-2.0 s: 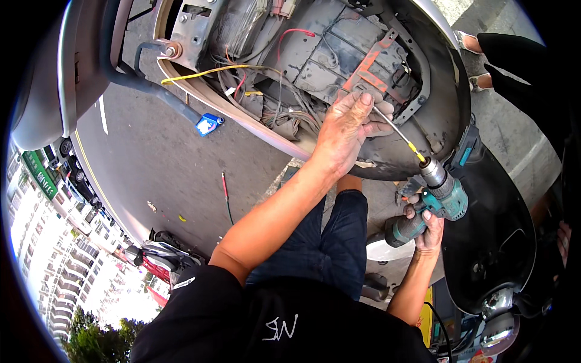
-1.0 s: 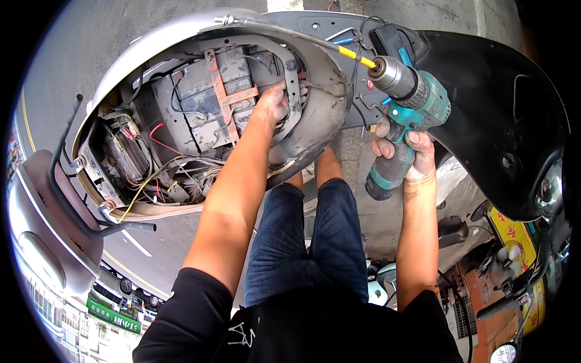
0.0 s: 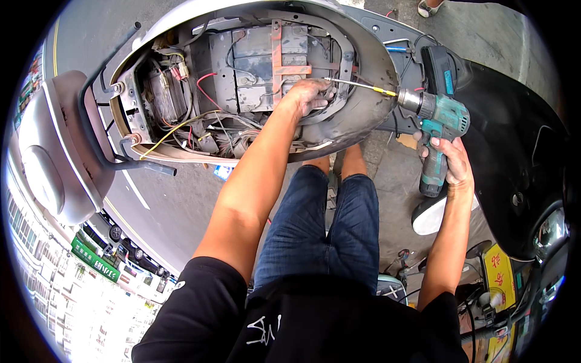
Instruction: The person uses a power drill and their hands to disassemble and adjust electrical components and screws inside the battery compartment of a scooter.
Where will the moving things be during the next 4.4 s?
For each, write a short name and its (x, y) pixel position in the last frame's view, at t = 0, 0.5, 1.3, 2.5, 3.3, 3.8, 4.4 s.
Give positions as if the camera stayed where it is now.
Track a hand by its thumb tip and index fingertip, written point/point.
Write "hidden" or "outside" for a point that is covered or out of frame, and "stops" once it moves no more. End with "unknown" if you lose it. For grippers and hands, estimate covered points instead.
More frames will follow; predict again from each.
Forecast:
teal cordless drill with long yellow bit: (441, 121) (434, 110) (387, 101) (344, 109) (334, 105) (335, 104) (360, 116)
left hand: (326, 81)/(331, 83) (327, 94)/(331, 90) (330, 98)/(334, 89) (323, 82)/(335, 81) (326, 86)/(338, 83) (324, 85)/(336, 80) (354, 94)/(354, 98)
right hand: (435, 139)/(427, 121) (429, 130)/(422, 115) (395, 130)/(396, 108) (369, 116)/(346, 90) (353, 95)/(338, 88) (343, 90)/(335, 86) (359, 102)/(353, 96)

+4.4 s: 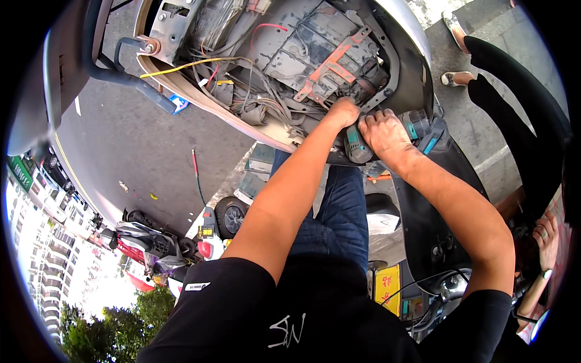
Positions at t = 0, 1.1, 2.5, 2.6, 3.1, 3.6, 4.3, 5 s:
teal cordless drill with long yellow bit: (365, 141) (367, 137) (361, 134) (361, 135) (367, 133) (371, 134) (393, 162) (380, 229)
left hand: (358, 110)/(354, 111) (365, 94)/(353, 96) (356, 69)/(345, 75) (355, 69)/(345, 75) (357, 81)/(349, 87) (350, 108)/(355, 104) (360, 126)/(364, 123) (340, 88)/(339, 80)
right hand: (372, 131)/(369, 122) (375, 128)/(372, 120) (370, 123)/(371, 120) (370, 123)/(371, 120) (371, 119)/(371, 117) (375, 119)/(374, 115) (409, 161)/(403, 139) (365, 231)/(374, 212)

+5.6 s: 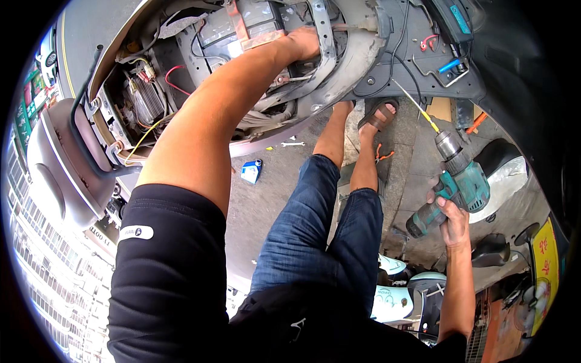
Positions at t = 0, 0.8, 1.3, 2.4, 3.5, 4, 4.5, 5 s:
teal cordless drill with long yellow bit: (460, 185) (454, 153) (451, 149) (445, 102) (429, 80) (414, 71) stops
left hand: (324, 47)/(320, 43) (327, 49)/(328, 47) (332, 49)/(336, 44) (307, 61)/(311, 53) (235, 77)/(230, 63) (116, 135)/(109, 128) (114, 138)/(111, 132) (119, 129)/(115, 125)
right hand: (441, 199)/(443, 172) (441, 168)/(441, 148) (438, 164)/(439, 142) (432, 108)/(427, 92) (427, 84)/(429, 86) outside (413, 39)/(411, 35) (421, 105)/(423, 104)

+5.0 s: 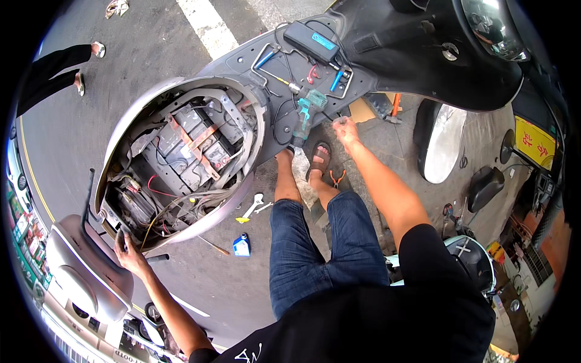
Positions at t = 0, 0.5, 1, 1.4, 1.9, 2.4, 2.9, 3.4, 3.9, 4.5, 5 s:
teal cordless drill with long yellow bit: (309, 105) (309, 105) (309, 111) (309, 171) (306, 129) (305, 107) stops
black battery charger with teal label: (311, 42) (311, 39) (319, 67) (316, 82) (326, 61) stops
left hand: (124, 235)/(119, 233) (260, 208)/(249, 192) (310, 133)/(291, 113) (300, 192)/(290, 169) (301, 150)/(289, 127) (304, 140)/(292, 120) (311, 178)/(305, 163) (308, 181)/(302, 172) (302, 206)/(295, 195) (283, 221)/(275, 214) (282, 217)/(275, 209)
right hand: (332, 123)/(334, 121) (317, 59)/(329, 33) (325, 89)/(341, 62) (321, 106)/(337, 79) (331, 78)/(343, 58) (300, 24)/(299, 19) (302, 20)/(299, 15) (291, 15)/(293, 9) (223, 170)/(212, 165) (227, 164)/(217, 165) (224, 165)/(217, 162)

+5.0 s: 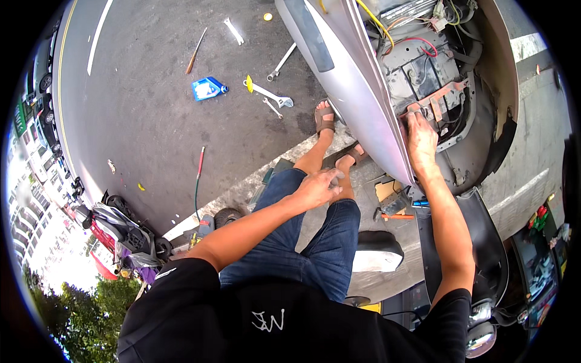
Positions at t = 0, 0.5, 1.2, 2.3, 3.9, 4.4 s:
left hand: (341, 187)/(341, 172) (321, 164)/(321, 152) (339, 183)/(338, 170) (350, 174)/(353, 156) (397, 285)/(403, 280) (383, 238)/(385, 227)
right hand: (403, 124)/(409, 119) (400, 121)/(405, 113) (393, 107)/(390, 108) (393, 108)/(390, 113) (314, 286)/(313, 279) (283, 251)/(279, 246)

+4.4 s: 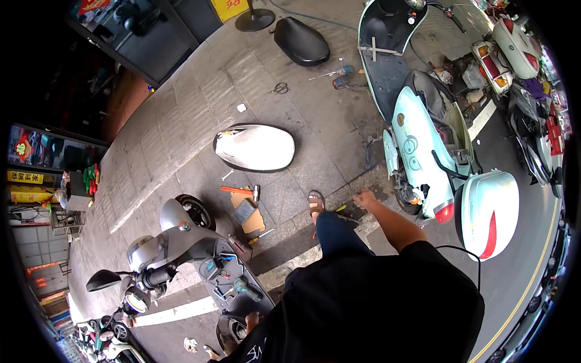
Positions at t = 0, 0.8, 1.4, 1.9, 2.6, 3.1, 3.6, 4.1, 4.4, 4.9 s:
black battery charger with teal label: (210, 269) (210, 269) (210, 269) (210, 269) (210, 269) (210, 269) (210, 269) (210, 269) (220, 262) (219, 264)
blue and grey impact wrench: (346, 70) (346, 70) (354, 67) (312, 127) (277, 288) (263, 259) (263, 228) (268, 200) (266, 195) (270, 198)
steel socket extension bar: (322, 76) (322, 76) (338, 77) (305, 167) (276, 335) (292, 294) (247, 276) stops
left hand: (269, 287)/(269, 285) (256, 153)/(257, 157) (330, 126)/(332, 132) (313, 149)/(316, 159) (261, 318)/(261, 311) (288, 281)/(287, 279) (274, 254)/(274, 255) (240, 246)/(240, 247) (237, 243)/(239, 244) (235, 243)/(236, 251)
right hand: (368, 193)/(372, 194) (374, 91)/(376, 85) (369, 74)/(362, 67) (332, 123)/(312, 121) (280, 258)/(266, 278) (273, 248)/(269, 250) (278, 223)/(277, 219) (286, 194)/(285, 187) (284, 189)/(283, 181) (287, 192)/(287, 184)

